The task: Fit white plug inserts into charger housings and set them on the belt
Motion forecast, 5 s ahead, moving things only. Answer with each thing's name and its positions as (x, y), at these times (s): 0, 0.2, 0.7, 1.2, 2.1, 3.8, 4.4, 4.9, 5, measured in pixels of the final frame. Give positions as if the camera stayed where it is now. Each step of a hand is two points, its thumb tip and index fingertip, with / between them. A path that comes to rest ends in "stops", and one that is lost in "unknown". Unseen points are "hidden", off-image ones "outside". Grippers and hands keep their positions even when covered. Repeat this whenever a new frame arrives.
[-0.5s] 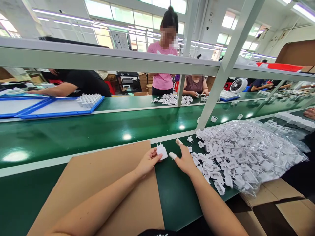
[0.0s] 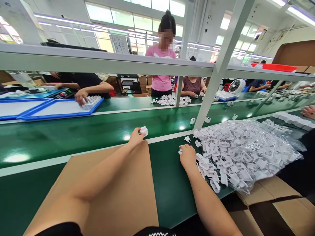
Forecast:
white charger with plug: (144, 131) (137, 129) (65, 145) stops
white charger housing: (192, 121) (192, 121) (192, 121) (192, 121) (171, 126) (142, 163) (138, 131) (47, 155) (47, 155)
white charger housing: (208, 120) (208, 120) (208, 120) (208, 120) (208, 120) (208, 120) (208, 120) (158, 129) (157, 132)
white plug insert: (181, 151) (176, 150) (165, 151) (166, 155) (175, 146) (144, 162) (138, 129) (43, 153) (43, 153)
white plug insert: hidden hidden hidden hidden hidden hidden (178, 147) (167, 151) (168, 151)
left hand: (146, 134)/(144, 129) (139, 133)/(136, 128) (149, 146)/(144, 134) (158, 146)/(156, 138) (173, 131)/(172, 125) (162, 163)/(161, 159) (145, 129)/(137, 123) (162, 132)/(162, 127) (162, 136)/(160, 131)
right hand: (184, 152)/(179, 147) (177, 151)/(176, 146) (169, 150)/(174, 144) (171, 157)/(166, 147) (172, 148)/(173, 143) (165, 157)/(164, 150) (178, 146)/(178, 143) (167, 151)/(168, 147) (168, 151)/(168, 146)

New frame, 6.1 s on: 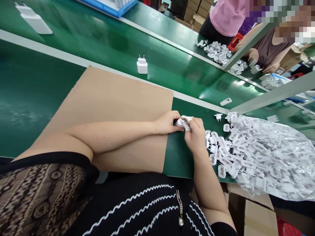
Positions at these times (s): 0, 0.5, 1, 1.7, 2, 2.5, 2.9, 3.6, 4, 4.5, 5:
white charger housing: (179, 123) (178, 122) (181, 125) (174, 123) (174, 121) (185, 123) (168, 59) (44, 10) stops
white charger housing: (226, 102) (226, 102) (226, 102) (226, 102) (226, 102) (226, 102) (226, 102) (200, 85) (189, 132) (180, 127) (175, 125)
white plug insert: (183, 122) (183, 121) (187, 126) (173, 122) (173, 119) (189, 121) (171, 55) outside stops
white plug insert: hidden hidden hidden hidden hidden hidden (218, 122) (194, 125) (205, 120) (188, 123) (179, 124)
left hand: (184, 130)/(180, 126) (183, 130)/(180, 126) (184, 129)/(179, 125) (184, 131)/(179, 125) (184, 131)/(179, 126) (185, 124)/(185, 116) (165, 76)/(163, 69) (185, 90)/(184, 88) (183, 131)/(183, 125) (182, 132)/(183, 126) (182, 131)/(181, 128)
right hand: (189, 127)/(182, 119) (188, 128)/(181, 123) (190, 128)/(182, 124) (189, 125)/(182, 121) (190, 125)/(183, 121) (205, 114)/(207, 107) (211, 121)/(211, 116) (189, 125)/(185, 120) (199, 116)/(199, 112) (190, 121)/(191, 119) (186, 126)/(183, 123)

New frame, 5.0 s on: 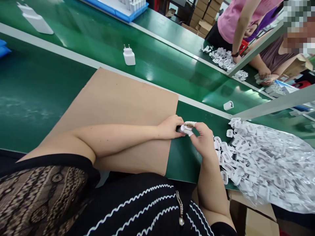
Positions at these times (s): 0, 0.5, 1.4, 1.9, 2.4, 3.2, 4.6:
white charger housing: (182, 129) (179, 128) (186, 134) (202, 119) (183, 73) (113, 46) (113, 46)
white charger housing: (228, 106) (228, 106) (228, 106) (228, 106) (228, 106) (204, 121) (184, 123)
white plug insert: (186, 128) (183, 127) (193, 136) (206, 116) (184, 69) (110, 39) (110, 39)
white plug insert: hidden hidden hidden hidden hidden (212, 125) (192, 124)
left hand: (185, 135)/(185, 131) (185, 135)/(182, 132) (186, 135)/(183, 131) (187, 116)/(187, 110) (177, 80)/(172, 68) (194, 122)/(195, 114) (188, 138)/(184, 120)

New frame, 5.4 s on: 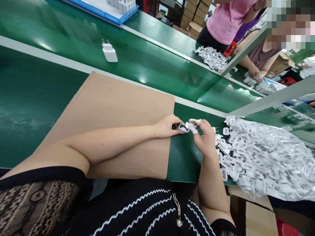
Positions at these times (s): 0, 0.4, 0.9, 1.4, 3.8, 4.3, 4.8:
white charger housing: (183, 128) (180, 126) (179, 126) (185, 129) (90, 50) stops
white plug insert: (189, 126) (184, 127) (185, 127) (184, 127) (87, 41) stops
right hand: (193, 126)/(189, 121) (191, 129)/(185, 125) (190, 130)/(183, 126) (189, 132)/(183, 127) (190, 124)/(191, 121) stops

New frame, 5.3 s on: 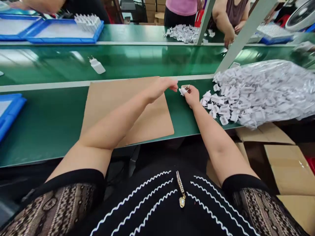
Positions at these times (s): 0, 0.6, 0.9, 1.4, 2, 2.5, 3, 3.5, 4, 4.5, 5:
white charger housing: hidden hidden hidden (217, 56) (217, 56) (217, 56) (217, 56) (202, 58) (175, 80) (169, 82) (164, 86)
white plug insert: (183, 90) (189, 96) (180, 92) (176, 89) (178, 83) (189, 85) (187, 90) (204, 66) (184, 60) (174, 74) (164, 79)
left hand: (178, 75)/(178, 90) (158, 100)/(157, 99) (158, 100)/(157, 100) (160, 102)/(158, 95) (160, 103)/(158, 93) (165, 96)/(161, 91) (201, 73)/(196, 65) (191, 78)/(191, 70) (173, 106)/(179, 96) (177, 103)/(176, 99) (177, 102)/(174, 101)
right hand: (179, 91)/(181, 91) (183, 91)/(184, 92) (184, 93)/(184, 91) (182, 93)/(183, 92) (177, 97)/(176, 96) (178, 103)/(173, 100) (179, 107)/(172, 104) (182, 95)/(181, 88) (182, 91)/(183, 86) (181, 90)/(183, 88) (179, 95)/(175, 91)

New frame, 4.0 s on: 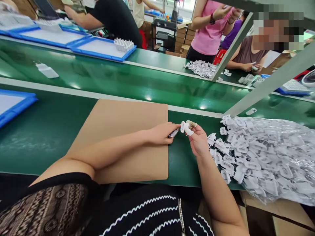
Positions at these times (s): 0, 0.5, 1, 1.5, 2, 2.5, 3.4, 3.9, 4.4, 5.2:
white charger housing: (173, 133) (168, 128) (163, 127) (162, 128) (162, 128) (165, 134) (153, 89) (144, 84) stops
white charger housing: (251, 111) (251, 111) (251, 111) (251, 111) (251, 111) (251, 111) (251, 111) (251, 111) (203, 101) (173, 130)
white plug insert: (185, 127) (174, 127) (163, 125) (162, 125) (165, 126) (165, 133) (153, 86) (144, 79) stops
white plug insert: hidden hidden hidden hidden hidden hidden (197, 131) (183, 135) (187, 133) (185, 129)
left hand: (172, 139)/(181, 130) (177, 137)/(178, 131) (177, 137)/(175, 134) (177, 136)/(174, 134) (177, 136)/(173, 135) (179, 137)/(178, 133) (154, 95)/(151, 91) (175, 97)/(175, 86) (199, 105)/(198, 103) (178, 138)/(179, 132)
right hand: (185, 129)/(187, 122) (183, 128)/(187, 125) (180, 132)/(177, 126) (179, 132)/(174, 127) (182, 134)/(177, 131) (179, 131)/(179, 126) (200, 135)/(195, 124) (183, 135)/(183, 131) (186, 132)/(186, 126) (186, 129)/(186, 124)

